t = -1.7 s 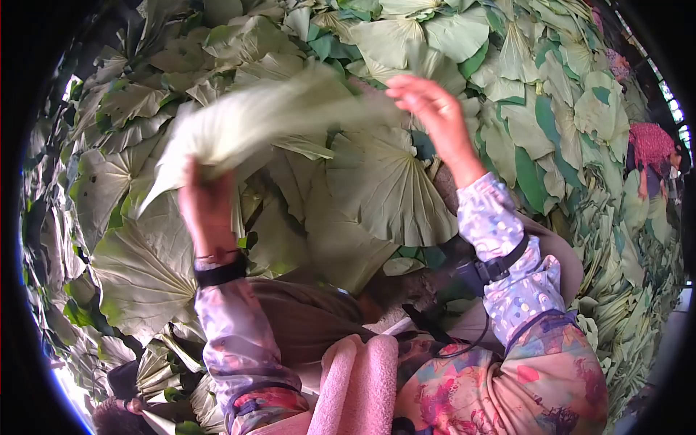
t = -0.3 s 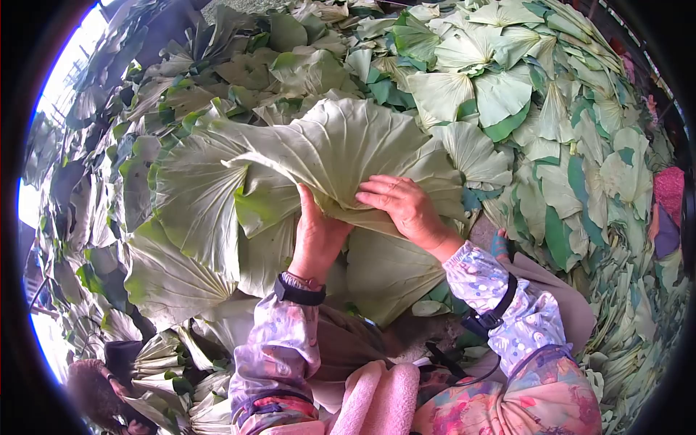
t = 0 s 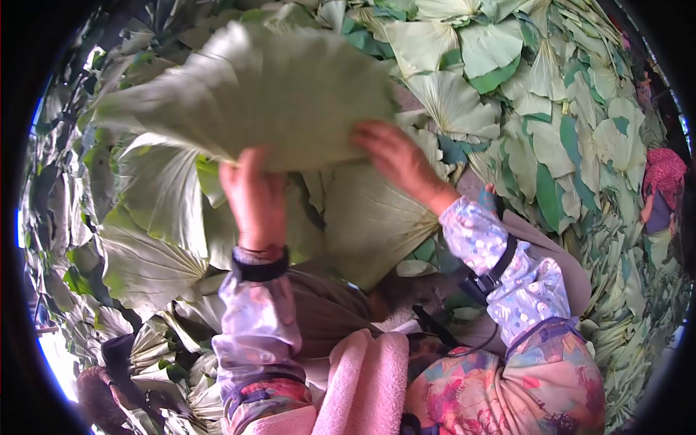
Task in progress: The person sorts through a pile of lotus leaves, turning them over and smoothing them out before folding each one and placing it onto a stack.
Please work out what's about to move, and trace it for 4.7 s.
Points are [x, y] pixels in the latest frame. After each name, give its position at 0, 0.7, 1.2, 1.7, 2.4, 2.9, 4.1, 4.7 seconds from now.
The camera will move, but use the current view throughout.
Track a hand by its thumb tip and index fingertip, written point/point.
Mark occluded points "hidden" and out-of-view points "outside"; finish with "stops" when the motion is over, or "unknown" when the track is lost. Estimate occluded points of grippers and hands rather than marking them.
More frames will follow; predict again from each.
stack of folded lotus leaves: [256, 98] [232, 95] [326, 21] [351, 79] [360, 90] [297, 73] [220, 127] [246, 112]
pale folded lotus leaf: [372, 223] [384, 193] [372, 153] hidden hidden hidden hidden hidden
bunch of loose lotus leaves: hidden [518, 162] [518, 162] [518, 162] [509, 147] [558, 123] [415, 180] [415, 180]
left hand: [260, 150]/[249, 145] [213, 147]/[202, 137] [187, 155]/[194, 128] [265, 110]/[272, 96] [275, 100]/[281, 97] [219, 134]/[228, 116] [167, 191]/[173, 175] [177, 175]/[183, 161]
right hand: [381, 158]/[366, 139] [436, 193]/[437, 187] [338, 126]/[344, 90] [496, 176]/[514, 154] [516, 165]/[519, 155] [569, 137]/[570, 125] [477, 177]/[487, 163] [422, 161]/[419, 139]

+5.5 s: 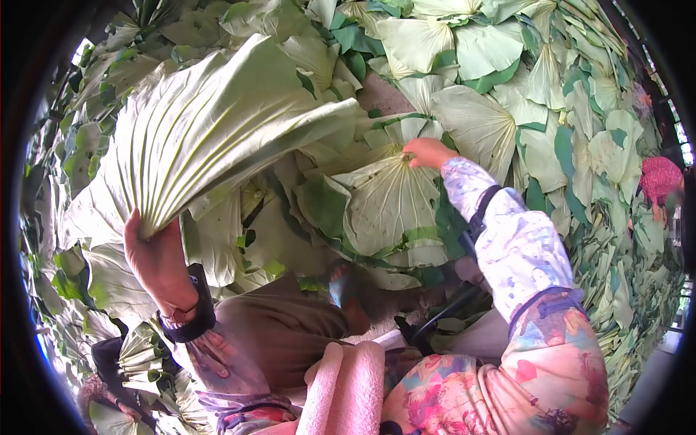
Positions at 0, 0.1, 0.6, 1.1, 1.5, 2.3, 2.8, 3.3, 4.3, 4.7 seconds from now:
stack of folded lotus leaves: [196, 136] [198, 133] [196, 135] [176, 119] [213, 115] [162, 148] [202, 120] [211, 111] [172, 77] [215, 115]
veined folded lotus leaf: [389, 204] [388, 202] [371, 229] [330, 78] hidden hidden hidden hidden hidden hidden
pale folded lotus leaf: hidden hidden [372, 195] [372, 195] [372, 195] [485, 74] [221, 121] hidden hidden hidden
green-edged lotus leaf: hidden hidden hidden hidden hidden [354, 234] [354, 234] [354, 234] [257, 107] hidden
left hand: [134, 215]/[142, 193] [134, 213]/[143, 191] [131, 219]/[137, 197] [100, 264]/[96, 222] [127, 217]/[128, 183] [144, 215]/[150, 204] [195, 207]/[229, 171] [153, 217]/[158, 198] [105, 247]/[102, 209] [124, 217]/[131, 187]
right hand: [413, 166]/[406, 151] [407, 170]/[400, 145] [430, 212]/[423, 198] [309, 47]/[305, 26] [404, 165]/[401, 146] [530, 80]/[522, 72] [247, 238]/[234, 200] [372, 197]/[373, 166] [275, 167]/[269, 131] [408, 172]/[404, 156]

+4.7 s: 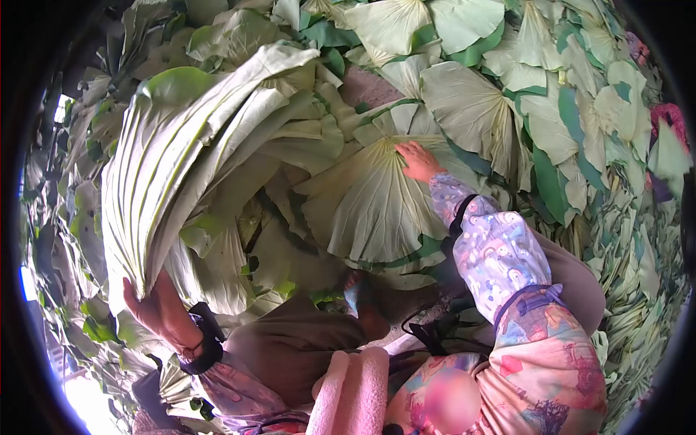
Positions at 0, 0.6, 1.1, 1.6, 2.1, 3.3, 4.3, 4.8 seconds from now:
stack of folded lotus leaves: [185, 163] [194, 164] [177, 175] [134, 222] [174, 186] [365, 131] [354, 137] [264, 147]
pale folded lotus leaf: hidden [355, 197] [399, 113] [153, 145] [206, 161] hidden hidden hidden
bunch of loose lotus leaves: hidden hidden [549, 127] [549, 127] [549, 127] [549, 127] [553, 125] [514, 138]
left hand: [127, 281]/[127, 251] [127, 276]/[131, 246] [129, 280]/[131, 249] [174, 258]/[194, 226] [184, 265]/[185, 242] [267, 165]/[282, 150] [241, 178]/[258, 160] [150, 265]/[160, 232]
right hand: [405, 165]/[398, 149] [390, 155]/[385, 130] [446, 80]/[441, 73] [238, 230]/[204, 221] [239, 285]/[201, 269] [520, 157]/[530, 127] [558, 142]/[559, 132] [555, 149]/[527, 127]

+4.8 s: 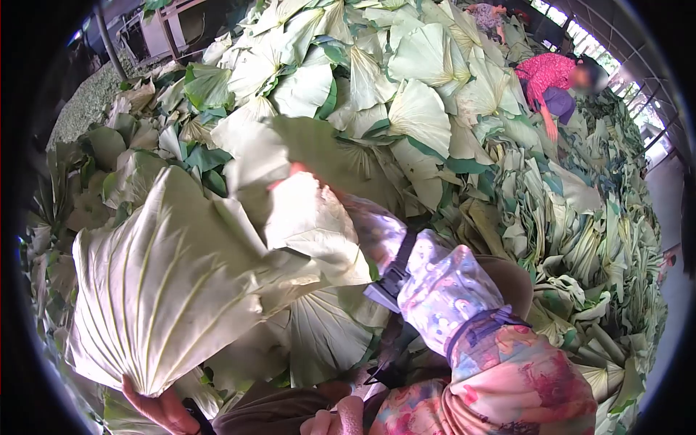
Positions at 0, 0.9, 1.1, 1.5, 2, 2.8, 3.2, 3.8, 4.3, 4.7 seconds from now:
stack of folded lotus leaves: [169, 283] [123, 346] [129, 333] [173, 322] [182, 335] [193, 311] [162, 306] [193, 328] [194, 360] [177, 357]
bunch of loose lotus leaves: [304, 207] [256, 211] [256, 211] hidden hidden hidden hidden hidden hidden hidden
large pale lotus leaf: hidden [255, 202] [255, 202] [251, 214] [141, 382] [200, 334] [213, 315] [246, 356] [241, 380] [233, 379]
torn lotus leaf: hidden [220, 212] [220, 212] [220, 212] [220, 212] [220, 212] [220, 212] [209, 175] [188, 249] [188, 249]
pale folded lotus leaf: hidden hidden hidden hidden hidden [304, 253] [304, 253] [304, 253] [304, 253] [292, 234]
left hand: [126, 374]/[127, 354] [123, 422]/[116, 404] [121, 412]/[116, 394] [157, 375]/[158, 365] [184, 366]/[192, 357] [209, 375]/[210, 362] [162, 375]/[157, 367] [159, 383]/[155, 374] [140, 408]/[143, 401] [146, 409]/[145, 398]
right hand: [339, 194]/[316, 190] [341, 193]/[340, 180] [297, 231]/[283, 211] [291, 186]/[278, 171] [232, 311]/[201, 326] [260, 373]/[252, 378] [254, 246]/[239, 219] [205, 168]/[205, 163] [306, 294]/[291, 271] [318, 186]/[318, 180]

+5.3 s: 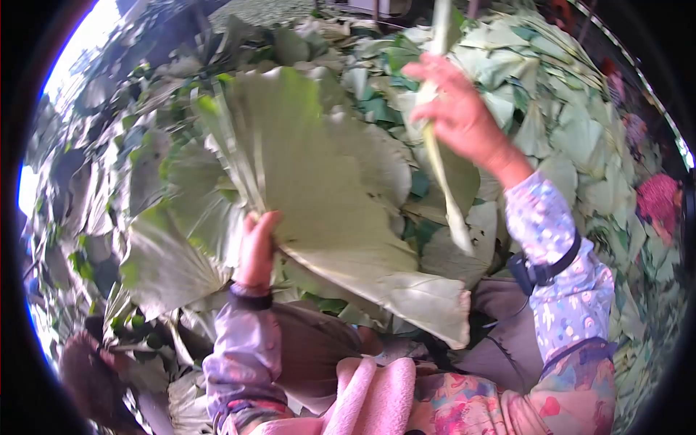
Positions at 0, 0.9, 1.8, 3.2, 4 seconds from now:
stack of folded lotus leaves: [315, 190] [263, 177] hidden [197, 431] hidden
pale folded lotus leaf: [446, 163] [246, 221] hidden hidden hidden
left hand: [271, 214]/[273, 210] [232, 215]/[236, 201] unknown
right hand: [441, 117]/[428, 118] [256, 234]/[249, 213] [304, 183]/[286, 169] [559, 220]/[556, 215] [537, 260]/[537, 256]

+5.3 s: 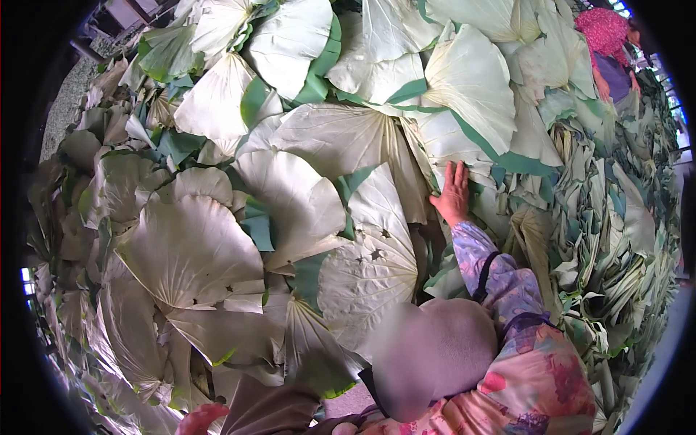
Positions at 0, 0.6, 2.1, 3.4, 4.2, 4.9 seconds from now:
lotus leaf with holes: [370, 261] [370, 261] [370, 261] hidden [256, 193] [251, 297]
bunch of pale lotus leaves: [451, 147] [446, 143] [505, 295] [311, 427] stops
whitish green-edged lotus leaf: hidden hidden hidden outside outside [296, 248]
left hand: outside/[200, 404] outside/[198, 404] outside outside [202, 428]/[196, 367] [228, 377]/[227, 367]
right hand: [433, 195]/[453, 161] [440, 191]/[448, 161] [465, 368]/[451, 362] [404, 312]/[383, 270] [273, 370]/[243, 357] [373, 179]/[370, 165]

